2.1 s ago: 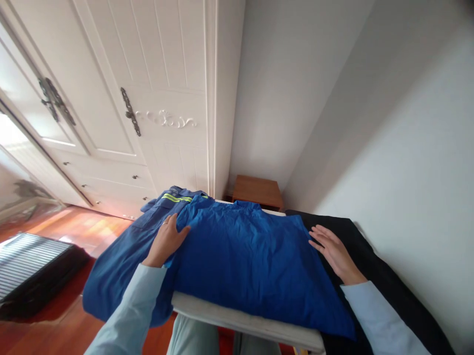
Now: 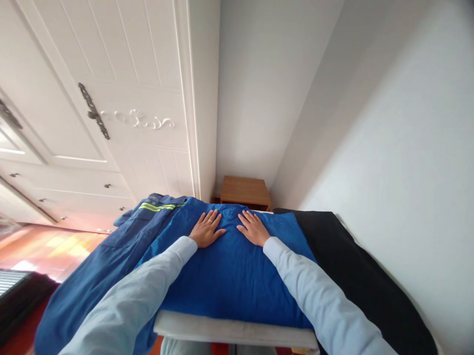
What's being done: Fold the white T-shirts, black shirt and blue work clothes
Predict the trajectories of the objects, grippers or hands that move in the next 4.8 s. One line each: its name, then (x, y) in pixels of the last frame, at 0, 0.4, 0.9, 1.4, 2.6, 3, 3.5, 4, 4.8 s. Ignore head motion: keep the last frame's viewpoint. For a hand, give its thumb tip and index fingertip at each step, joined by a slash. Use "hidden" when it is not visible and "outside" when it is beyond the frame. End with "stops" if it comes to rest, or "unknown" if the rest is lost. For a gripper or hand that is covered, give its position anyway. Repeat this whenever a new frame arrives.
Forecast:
bright blue work garment: (233, 264) (233, 264) (233, 264) (233, 264) (233, 264) (242, 284) (244, 287) (298, 312) outside
left hand: (224, 230)/(220, 216) (224, 230)/(220, 215) (237, 253)/(239, 233) (236, 251)/(237, 231) unknown
right hand: (236, 226)/(237, 215) (236, 226)/(238, 214) (229, 275)/(233, 248) (279, 343)/(278, 299) (306, 241)/(296, 244) (286, 219)/(282, 223) (283, 229)/(283, 228) (342, 238)/(336, 236) outside

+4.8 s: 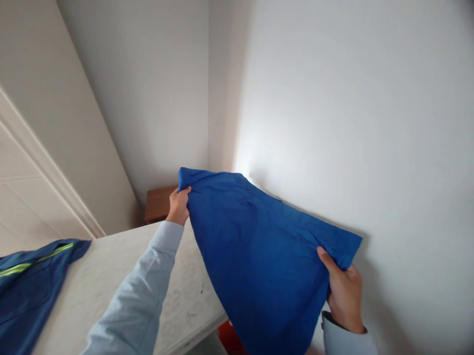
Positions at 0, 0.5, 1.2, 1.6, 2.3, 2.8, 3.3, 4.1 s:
bright blue work garment: (259, 256) (246, 251) (237, 256) stops
navy work shirt with reflective stripes: (30, 296) (30, 296) (30, 296) (30, 296) outside outside outside outside
left hand: (192, 188)/(190, 186) (229, 229)/(225, 218) (236, 238)/(231, 226) (229, 242)/(230, 234) outside outside outside outside
right hand: (317, 247)/(321, 246) (314, 277)/(325, 273) (238, 217)/(242, 210) (239, 218)/(242, 210) (241, 220)/(244, 212) (200, 233)/(198, 226) (118, 275)/(123, 284) (196, 330)/(181, 292)

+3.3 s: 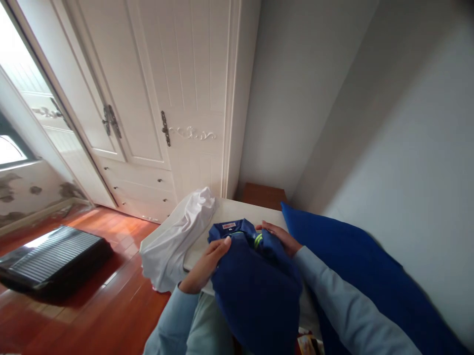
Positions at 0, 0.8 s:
navy work shirt with reflective stripes: (256, 286) (259, 303)
left hand: (231, 237)/(238, 250) (228, 265)/(223, 261)
right hand: (262, 220)/(256, 228) (298, 294)/(283, 261)

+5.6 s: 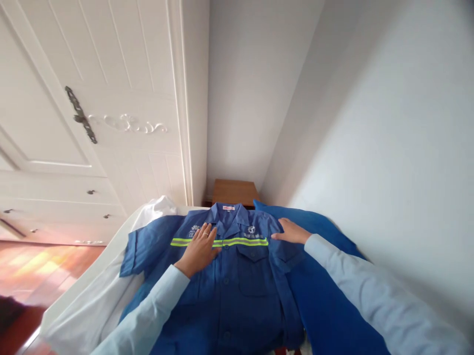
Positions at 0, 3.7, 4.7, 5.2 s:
navy work shirt with reflective stripes: (228, 281) (230, 301) (227, 294) (223, 293)
left hand: (217, 248)/(217, 230) (245, 252)/(239, 237) (245, 253)/(240, 237) (152, 228)/(141, 222)

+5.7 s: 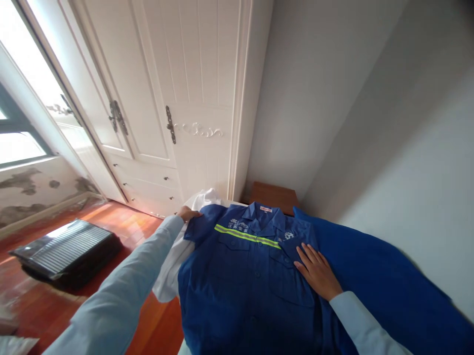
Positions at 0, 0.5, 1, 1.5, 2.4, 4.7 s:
navy work shirt with reflective stripes: (248, 286) (248, 288) (253, 296) (256, 286) (256, 286) (255, 292)
left hand: (200, 214)/(193, 213) (205, 201)/(198, 204) (229, 225)/(227, 219) (235, 244)/(235, 229) (238, 241)/(236, 229) unknown
right hand: (294, 262)/(295, 248) (293, 262)/(295, 248) (294, 262)/(295, 247) (295, 261)/(295, 247) (258, 227)/(259, 213) outside

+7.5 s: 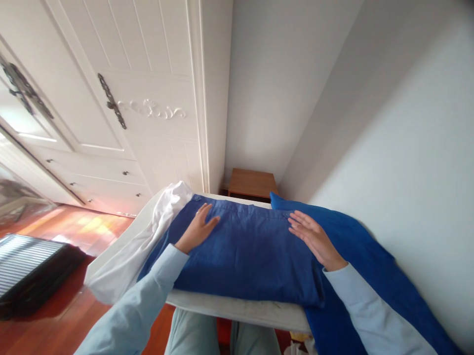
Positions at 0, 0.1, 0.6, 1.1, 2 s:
left hand: (219, 219)/(214, 207) (230, 235)/(227, 218) (235, 249)/(230, 229) unknown
right hand: (290, 225)/(292, 213) (275, 237)/(275, 219) (300, 278)/(298, 255) (317, 305)/(316, 272) (279, 322)/(268, 286)

